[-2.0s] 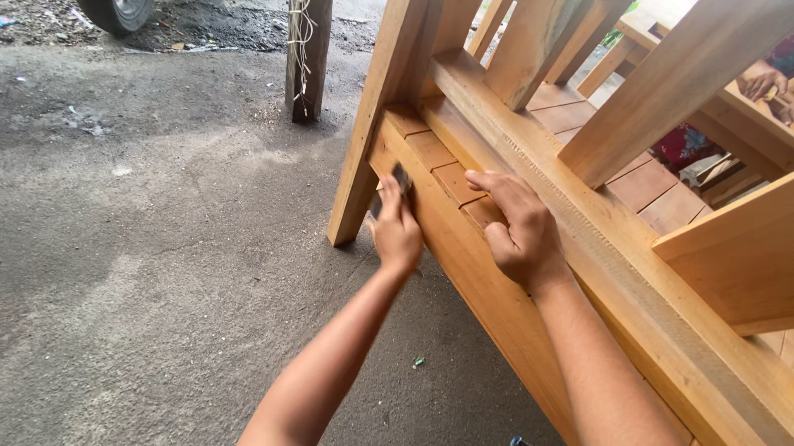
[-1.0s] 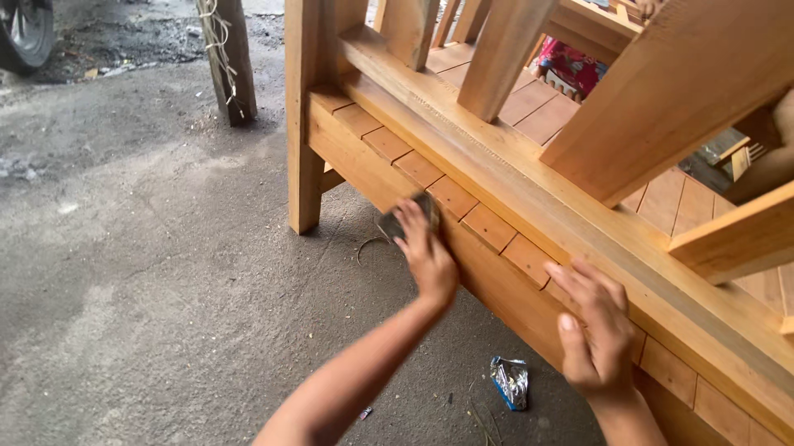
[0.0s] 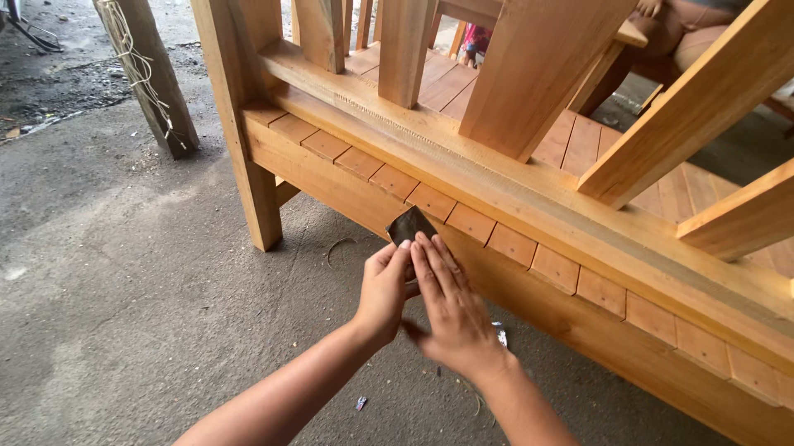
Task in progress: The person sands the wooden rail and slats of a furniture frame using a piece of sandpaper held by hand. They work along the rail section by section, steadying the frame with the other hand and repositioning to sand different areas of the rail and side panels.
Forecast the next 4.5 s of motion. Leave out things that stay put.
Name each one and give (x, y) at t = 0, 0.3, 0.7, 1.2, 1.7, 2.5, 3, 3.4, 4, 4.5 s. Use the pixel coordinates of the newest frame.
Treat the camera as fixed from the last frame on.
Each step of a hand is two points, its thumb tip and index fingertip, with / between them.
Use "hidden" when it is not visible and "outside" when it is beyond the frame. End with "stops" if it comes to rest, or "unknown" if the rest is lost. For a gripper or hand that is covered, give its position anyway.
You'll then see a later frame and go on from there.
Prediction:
dark folded sandpaper: (414, 240) (449, 213) (367, 165) (363, 163) (425, 200) (324, 145) (500, 246) (527, 261) (738, 373) (727, 362)
left hand: (407, 244)/(425, 252) (382, 207)/(389, 195) (315, 186)/(316, 165) (332, 185)/(332, 160) (271, 182)/(270, 156) (290, 188)/(290, 166) (391, 225)/(398, 201) (404, 229)/(416, 203) (480, 264)/(505, 244) (540, 293)/(556, 264)
right hand: (411, 312)/(420, 245) (477, 232)/(445, 205) (373, 180)/(358, 158) (388, 179)/(361, 162) (455, 219)/(419, 198) (334, 163)/(318, 138) (539, 280)/(494, 242) (518, 305)/(503, 240) (691, 360)/(680, 330) (692, 352)/(684, 329)

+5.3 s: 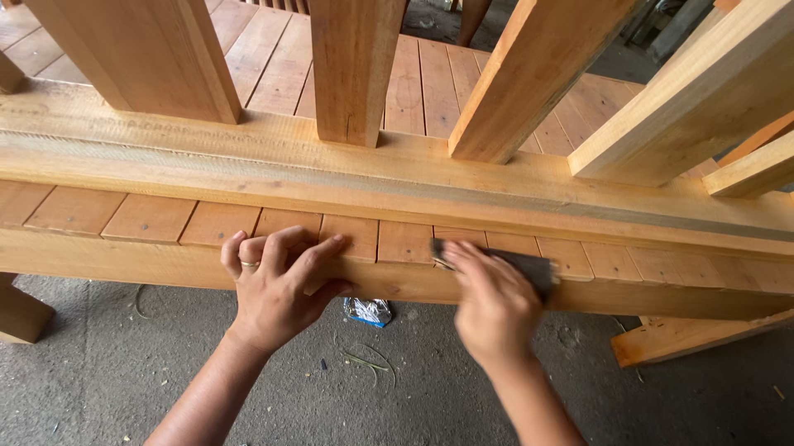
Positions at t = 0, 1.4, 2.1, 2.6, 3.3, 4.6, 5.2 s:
dark folded sandpaper: (494, 268) (523, 281) (524, 284) (489, 278) (475, 265) (446, 264) (412, 256)
left hand: (353, 285)/(344, 240) (409, 270)/(401, 260) (367, 254)/(363, 232) (356, 263)/(330, 220) (362, 274)/(321, 234) (367, 274)/(322, 235) (364, 274)/(312, 226)
right hand: (476, 260)/(460, 248) (492, 266)/(475, 254) (474, 269)/(464, 251) (456, 263)/(444, 245) (440, 264)/(432, 250) (406, 261)/(395, 245) (379, 261)/(367, 245)

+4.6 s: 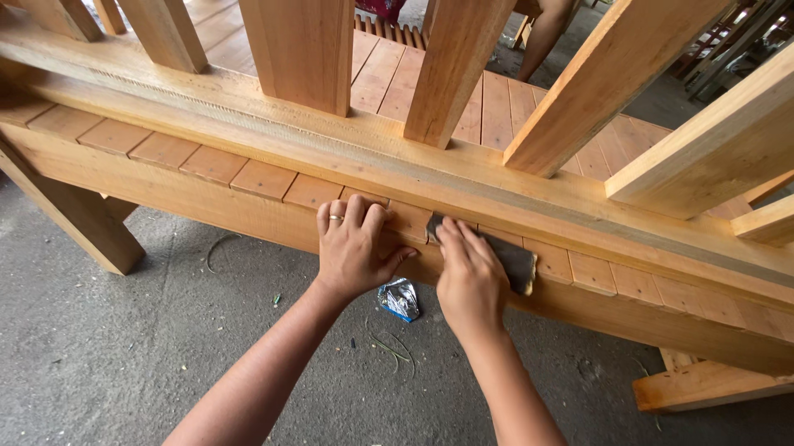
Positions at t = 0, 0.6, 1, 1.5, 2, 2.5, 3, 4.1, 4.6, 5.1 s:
dark folded sandpaper: (483, 251) (456, 239) (477, 256) (424, 234) outside outside outside outside outside outside
left hand: (416, 251)/(385, 214) (412, 251)/(380, 205) (389, 260)/(378, 212) (384, 280)/(380, 260) (557, 316)/(587, 299) (663, 283)/(689, 269) (710, 292)/(719, 283) (728, 323)/(724, 307) (728, 320)/(729, 306) (733, 319)/(736, 307)
right hand: (450, 244)/(443, 231) (429, 239)/(421, 225) (451, 253)/(441, 238) (391, 237)/(387, 226) (770, 346)/(759, 329) outside outside outside outside outside

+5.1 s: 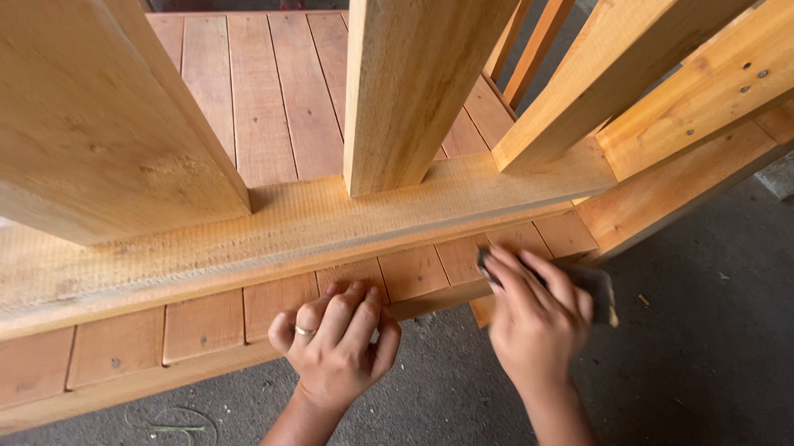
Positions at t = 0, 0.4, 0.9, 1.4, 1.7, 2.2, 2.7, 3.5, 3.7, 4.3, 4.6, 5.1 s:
dark folded sandpaper: (548, 285) (537, 278) (554, 303) (539, 296) (543, 296) (545, 297) (536, 289) (567, 308) (588, 316) (592, 310) (550, 315) (584, 296)
left hand: (378, 306)/(374, 290) (435, 304)/(420, 245) (440, 313)/(367, 242) (441, 306)/(368, 237) (439, 307)/(366, 249) (435, 311)/(365, 238) (439, 309)/(366, 254) (437, 313)/(366, 225) (437, 313)/(364, 236) (438, 313)/(366, 227) (438, 317)/(363, 239) (438, 315)/(363, 244)
right hand: (500, 281)/(492, 260) (491, 285)/(486, 261) (511, 299)/(503, 283) (469, 294)/(484, 256) (480, 282)/(478, 254) (487, 281)/(477, 259) (481, 289)/(473, 258) (506, 294)/(500, 270) (520, 286)/(515, 262) (541, 296)/(535, 266) (507, 301)/(500, 275) (520, 281)/(519, 256)

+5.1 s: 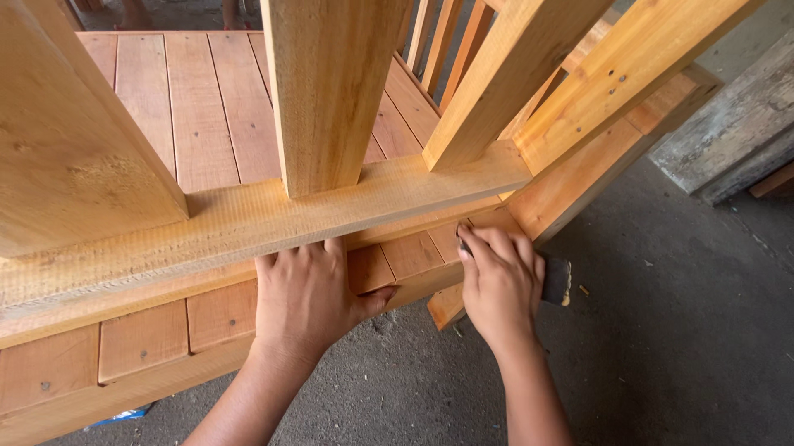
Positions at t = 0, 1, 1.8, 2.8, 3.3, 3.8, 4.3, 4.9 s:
dark folded sandpaper: (516, 266) (502, 268) (495, 288) (533, 309) (522, 257) (463, 291) (352, 287) (284, 291)
left hand: (392, 296)/(318, 237) (390, 299)/(319, 222) (391, 305)/(317, 228) (387, 302)/(316, 219) (388, 300)/(312, 232) (343, 329)/(327, 258) (130, 392)/(122, 346) (144, 388)/(120, 344)
right hand: (463, 260)/(461, 238) (450, 266)/(445, 239) (444, 270)/(433, 245) (496, 272)/(493, 264) (482, 251)/(483, 236) (418, 277)/(408, 252) (305, 309)/(294, 282) (247, 324)/(223, 303)

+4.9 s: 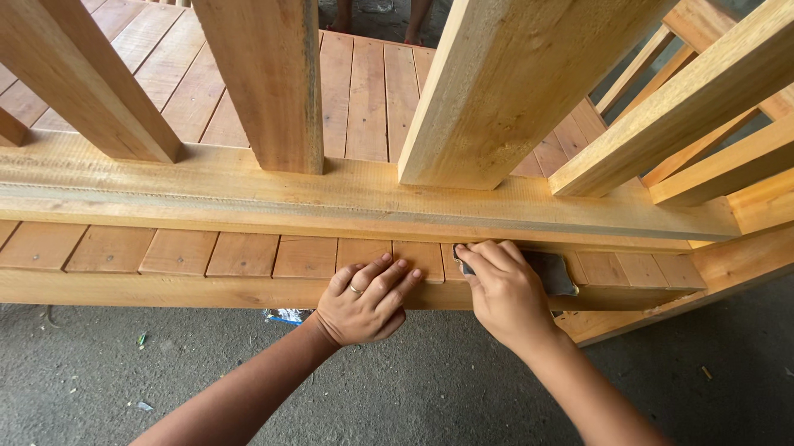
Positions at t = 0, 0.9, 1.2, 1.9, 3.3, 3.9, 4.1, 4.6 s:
dark folded sandpaper: (517, 270) (484, 279) (494, 286) (457, 269) (473, 275) (455, 272) (444, 270) (405, 264)
left hand: (404, 305)/(415, 268) (373, 302)/(375, 263) (373, 303)/(375, 261) (376, 304)/(376, 261) (364, 293)/(363, 242) (385, 354)/(403, 327) (317, 293)/(309, 241) (285, 289)/(288, 259)
right hand: (477, 286)/(466, 264) (445, 277)/(426, 256) (455, 282)/(432, 261) (422, 276)/(403, 257) (432, 281)/(412, 268) (416, 277)/(402, 253) (406, 281)/(392, 256) (360, 285)/(351, 258)

